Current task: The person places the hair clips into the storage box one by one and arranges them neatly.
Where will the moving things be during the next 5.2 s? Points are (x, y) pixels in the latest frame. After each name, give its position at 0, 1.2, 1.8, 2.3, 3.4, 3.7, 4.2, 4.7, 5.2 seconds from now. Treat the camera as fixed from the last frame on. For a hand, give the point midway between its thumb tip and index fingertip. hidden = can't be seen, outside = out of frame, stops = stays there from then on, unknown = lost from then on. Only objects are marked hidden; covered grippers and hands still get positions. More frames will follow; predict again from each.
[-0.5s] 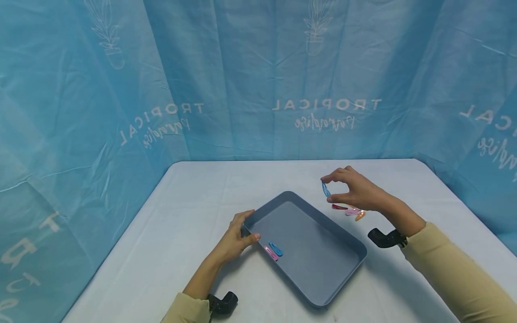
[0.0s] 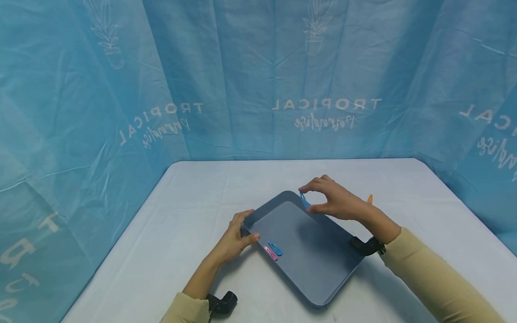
blue hair clip: (305, 201) (281, 234) (279, 240) (279, 244) stops
right hand: (297, 201) (274, 232) (272, 240) (272, 243) (273, 245) (272, 244) (273, 235) (286, 210) (307, 192)

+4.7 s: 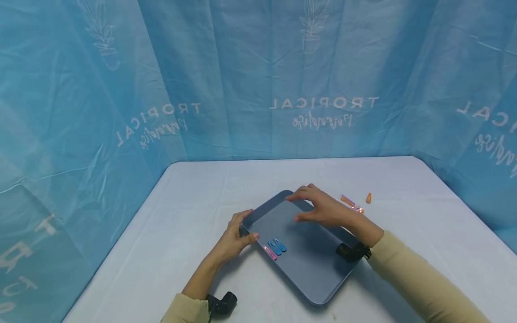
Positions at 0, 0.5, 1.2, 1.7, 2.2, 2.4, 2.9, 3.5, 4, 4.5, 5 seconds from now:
right hand: (284, 210) (305, 191) (333, 180) (348, 182) (359, 189) (361, 192) (362, 196) (362, 196) (361, 197) (361, 197) (360, 193)

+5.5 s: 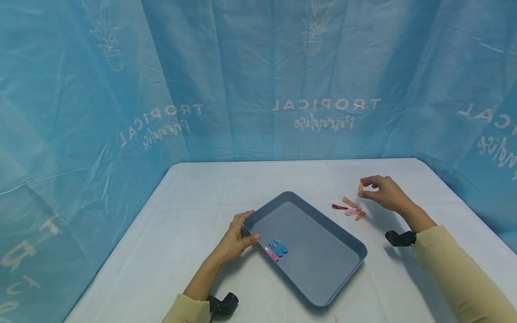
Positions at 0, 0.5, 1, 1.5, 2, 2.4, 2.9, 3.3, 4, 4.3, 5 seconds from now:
orange hair clip: (360, 188) (345, 185) (330, 189) (315, 197) (300, 210) (293, 221) (288, 230) (285, 236) (285, 242) stops
right hand: (352, 188) (338, 184) (322, 188) (307, 197) (293, 210) (285, 220) (280, 229) (277, 235) (277, 242) stops

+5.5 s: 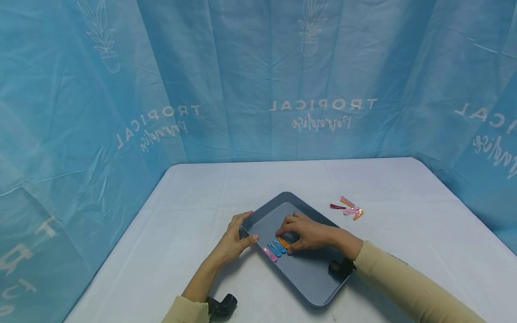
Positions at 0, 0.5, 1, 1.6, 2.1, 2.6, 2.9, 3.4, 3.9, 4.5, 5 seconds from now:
right hand: (276, 243) (276, 236) (285, 217) (308, 201) (329, 199) (345, 209) (347, 212) (348, 214) (344, 213) (346, 211) (348, 214)

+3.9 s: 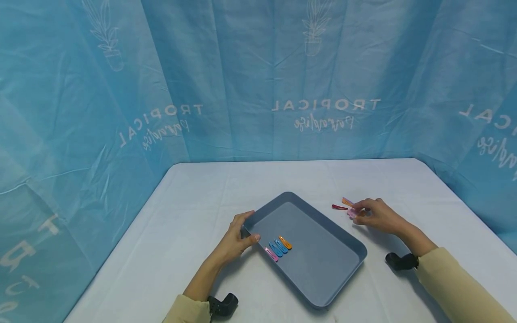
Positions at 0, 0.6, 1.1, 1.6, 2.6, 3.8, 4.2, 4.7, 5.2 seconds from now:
light pink hair clip: (353, 214) (354, 212) (355, 213) (354, 213) (354, 211) (329, 197) (317, 199) (304, 206) (293, 217)
right hand: (346, 213) (348, 212) (350, 215) (348, 213) (348, 212) (322, 198) (309, 199) (296, 206) (286, 217)

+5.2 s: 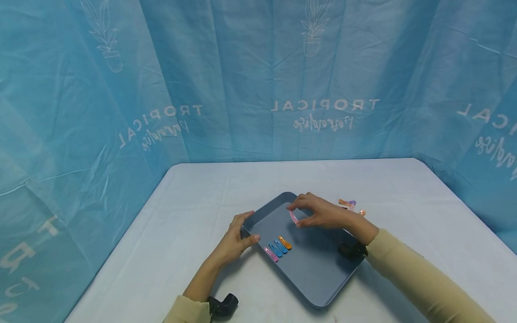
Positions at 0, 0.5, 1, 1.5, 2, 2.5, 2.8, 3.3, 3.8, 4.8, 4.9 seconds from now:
light pink hair clip: (293, 217) (289, 229) (289, 235) (289, 239) stops
right hand: (286, 217) (281, 228) (280, 234) (280, 238) (280, 240) (280, 238) (283, 228) (298, 206) (323, 191) (344, 203) (345, 204)

